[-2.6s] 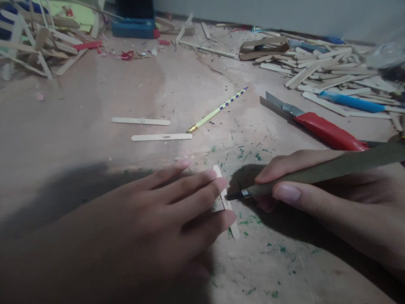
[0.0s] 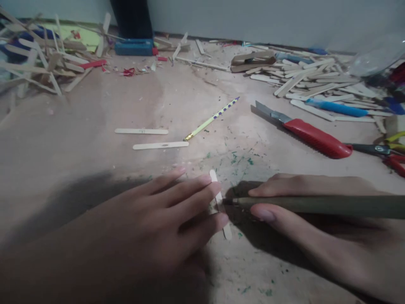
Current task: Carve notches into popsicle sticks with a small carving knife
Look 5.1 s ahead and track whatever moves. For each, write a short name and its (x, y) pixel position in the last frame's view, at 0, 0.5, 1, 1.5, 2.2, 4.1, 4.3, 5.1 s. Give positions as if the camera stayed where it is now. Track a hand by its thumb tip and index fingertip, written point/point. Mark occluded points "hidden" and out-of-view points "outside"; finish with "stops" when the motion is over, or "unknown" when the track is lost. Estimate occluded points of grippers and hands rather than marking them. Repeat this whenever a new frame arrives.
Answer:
small wooden-handled carving knife: (316, 204) (305, 211) (301, 220) (309, 212) (303, 214) hidden (298, 226) (295, 186)
popsicle stick with small notch: (221, 204) (218, 209) (219, 209) (215, 231) (216, 219) (228, 216) stops
left hand: (210, 251)/(228, 216) (212, 253)/(224, 216) (218, 249)/(224, 215) (201, 217)/(212, 214) (202, 216)/(204, 211) (219, 271)/(224, 229) (222, 269)/(216, 231) (218, 265)/(234, 223)
right hand: (246, 196)/(242, 213) (240, 205)/(246, 191) (238, 217)/(246, 202) (259, 202)/(257, 222) (239, 241)/(244, 220) unknown

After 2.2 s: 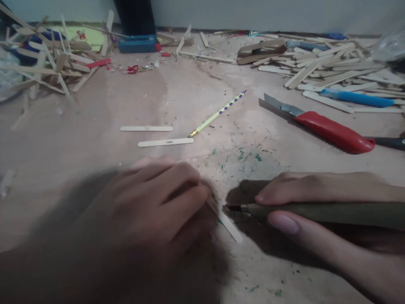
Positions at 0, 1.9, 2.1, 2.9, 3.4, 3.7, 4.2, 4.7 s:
small wooden-handled carving knife: (318, 213) hidden (311, 225) (309, 182) (303, 184) (301, 187) (295, 200) (322, 198)
popsicle stick with small notch: (221, 216) (234, 214) stops
left hand: (207, 213)/(209, 208) (226, 268)/(230, 227) (228, 267)/(222, 228) (224, 263)/(240, 220) (226, 263)/(239, 222) (224, 266)/(238, 222) (223, 272)/(236, 223) (223, 267)/(229, 225)

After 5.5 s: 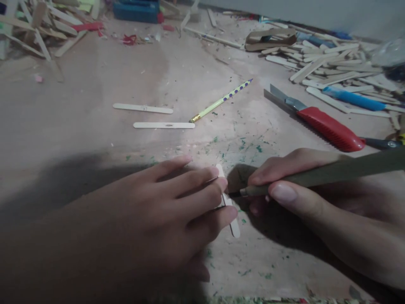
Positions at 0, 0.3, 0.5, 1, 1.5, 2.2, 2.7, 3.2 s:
small wooden-handled carving knife: (320, 176) (322, 170) (326, 163) (330, 145) (289, 174) (265, 180) (265, 179) (264, 183)
popsicle stick with small notch: (228, 201) (228, 201) (228, 201) (210, 187) (210, 188) (206, 191) stops
left hand: (218, 256)/(232, 212) (218, 252)/(231, 211) (217, 252)/(232, 211) (195, 205)/(204, 201) (192, 195)/(196, 201) (177, 196)/(186, 215) (176, 202)/(188, 218) (177, 202)/(182, 224)
right hand: (264, 182)/(259, 190) (264, 186)/(254, 192) (263, 180)/(255, 189) (261, 172)/(279, 157) (266, 183)/(259, 172) (255, 178)/(251, 171) (258, 180)/(248, 172) (253, 183)/(248, 179)

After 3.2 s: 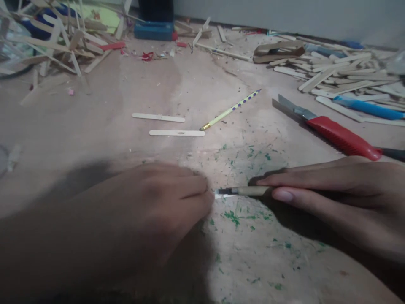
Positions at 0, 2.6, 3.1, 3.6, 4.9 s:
small wooden-handled carving knife: (274, 191) (276, 190) (278, 200) (278, 194) (272, 195)
right hand: (263, 190)/(258, 186) (280, 190)/(252, 189) (260, 246)/(245, 204) (278, 194)/(249, 191) (274, 191)/(245, 194)

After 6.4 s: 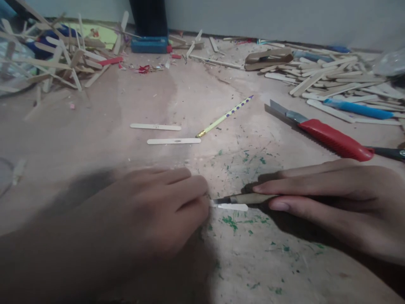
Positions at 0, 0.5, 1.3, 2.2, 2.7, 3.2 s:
right hand: (259, 201)/(237, 199) (270, 197)/(242, 195) (269, 198)/(241, 194) (267, 197)/(241, 198) (259, 192)/(241, 198) (256, 195)/(242, 194)

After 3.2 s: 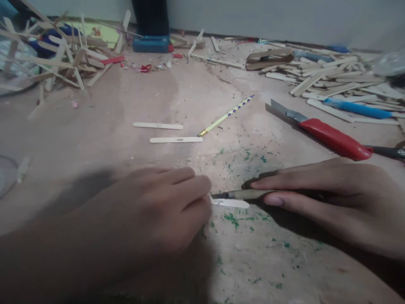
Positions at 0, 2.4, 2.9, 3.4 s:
small wooden-handled carving knife: (266, 193) (325, 123) hidden hidden
popsicle stick with small notch: (218, 202) (221, 187) (232, 181) (234, 182)
left hand: (199, 200)/(195, 217) (202, 177)/(200, 198) (211, 174)/(214, 193) (213, 173)/(209, 196)
right hand: (257, 192)/(243, 192) (326, 111)/(304, 148) unknown

